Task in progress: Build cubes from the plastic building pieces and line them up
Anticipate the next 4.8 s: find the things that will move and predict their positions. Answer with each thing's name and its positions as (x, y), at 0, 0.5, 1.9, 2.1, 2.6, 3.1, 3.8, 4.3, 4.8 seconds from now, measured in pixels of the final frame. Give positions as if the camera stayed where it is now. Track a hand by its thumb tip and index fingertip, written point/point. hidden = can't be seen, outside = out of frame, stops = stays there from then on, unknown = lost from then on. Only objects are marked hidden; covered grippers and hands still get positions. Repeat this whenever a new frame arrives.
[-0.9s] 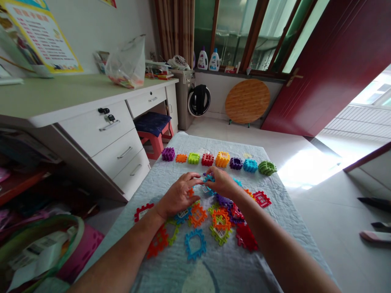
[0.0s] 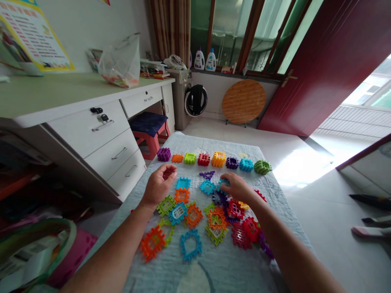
light blue square building piece: (224, 182) (227, 180) (250, 158) (248, 160) (246, 162) (250, 161) stops
yellow square building piece: (244, 203) (244, 203) (244, 203) (244, 203) (244, 203) (244, 203) (240, 195) (205, 199) (205, 199)
right hand: (223, 185)/(220, 179) (228, 186)/(224, 170) (251, 166)/(247, 151) (250, 166)/(245, 152) (247, 169)/(242, 154) (251, 183)/(246, 168) (243, 193)/(240, 187) (257, 191)/(253, 184) (258, 195)/(253, 191)

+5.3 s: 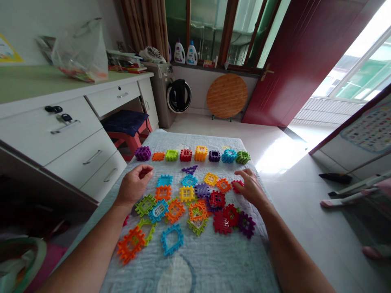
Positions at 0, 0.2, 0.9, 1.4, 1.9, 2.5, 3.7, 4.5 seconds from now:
red square window piece: (238, 186) (233, 188) (233, 188) (225, 192) (239, 187) (238, 186) (184, 151) (185, 152)
red square building piece: (231, 215) (231, 215) (230, 186) (225, 192) (239, 186) (238, 185) (185, 150) (185, 151)
left hand: (154, 172)/(152, 170) (153, 173)/(151, 170) (163, 177)/(162, 175) (158, 175)/(157, 171) stops
right hand: (235, 182)/(234, 177) (231, 205)/(228, 199) (225, 187)/(228, 188) (225, 198)/(222, 184) (242, 192)/(233, 182) (241, 193)/(231, 182) (186, 158)/(186, 149) (184, 157)/(185, 147)

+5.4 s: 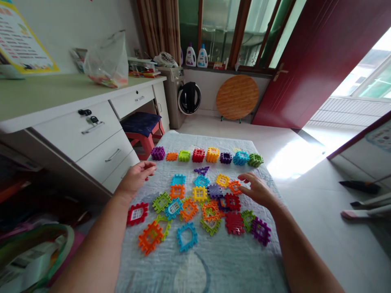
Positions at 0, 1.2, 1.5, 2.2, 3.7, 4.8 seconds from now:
orange square building piece: (211, 212) (217, 192) (221, 193) hidden (240, 181) (236, 184)
red square lattice piece: (137, 214) (137, 214) (137, 214) (137, 214) (164, 179) (164, 179)
left hand: (157, 169)/(157, 166) (173, 179)/(173, 178) (166, 170)/(166, 167) (141, 206)/(150, 201) (161, 174)/(161, 172) (163, 177)/(164, 173)
right hand: (240, 186)/(237, 180) (222, 187)/(218, 186) (220, 194)/(219, 183) (221, 194)/(220, 182) (243, 187)/(237, 174) (233, 188)/(234, 179)

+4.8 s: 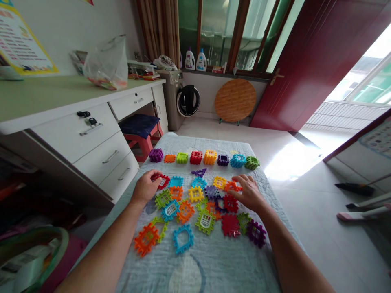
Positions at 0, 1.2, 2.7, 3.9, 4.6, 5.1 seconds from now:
orange square building piece: (232, 188) (231, 190) (240, 184) (168, 156) stops
orange square building piece: (233, 186) (231, 189) (240, 183) (168, 154) stops
right hand: (229, 190)/(231, 181) (228, 195)/(227, 183) (240, 190)/(235, 179) (168, 161)/(169, 151) (167, 162)/(169, 154) (195, 153)/(196, 141)

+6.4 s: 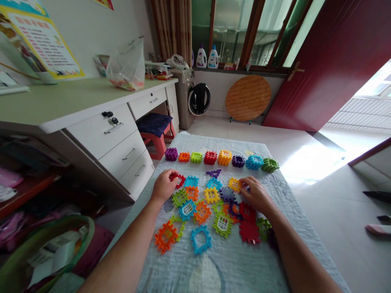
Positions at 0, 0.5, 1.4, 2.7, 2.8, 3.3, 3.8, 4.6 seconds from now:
orange square frame piece: (191, 194) (191, 194) (191, 194) (191, 194) (191, 194) (192, 193) (193, 195) (211, 193)
right hand: (242, 188)/(238, 183) (242, 189)/(238, 184) (242, 188)/(238, 183) (205, 199)/(199, 194) (200, 199)/(194, 192) (191, 200)/(192, 192) (196, 193)/(194, 192) (210, 194)/(208, 180)

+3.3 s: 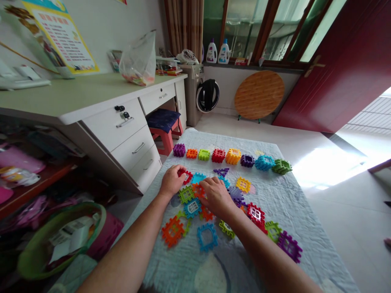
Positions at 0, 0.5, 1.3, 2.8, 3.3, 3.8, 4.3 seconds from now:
orange square frame piece: (199, 190) (200, 192) (218, 191) (223, 190) (228, 181) hidden hidden
orange square arch piece: (206, 212) (206, 212) (206, 212) (206, 212) (211, 203) (206, 191) (216, 186)
right hand: (198, 197)/(199, 189) (203, 190)/(201, 189) (217, 192)/(216, 178) (225, 196)/(223, 186) (214, 203)/(212, 201) (217, 194)/(205, 181) (214, 193)/(209, 177)

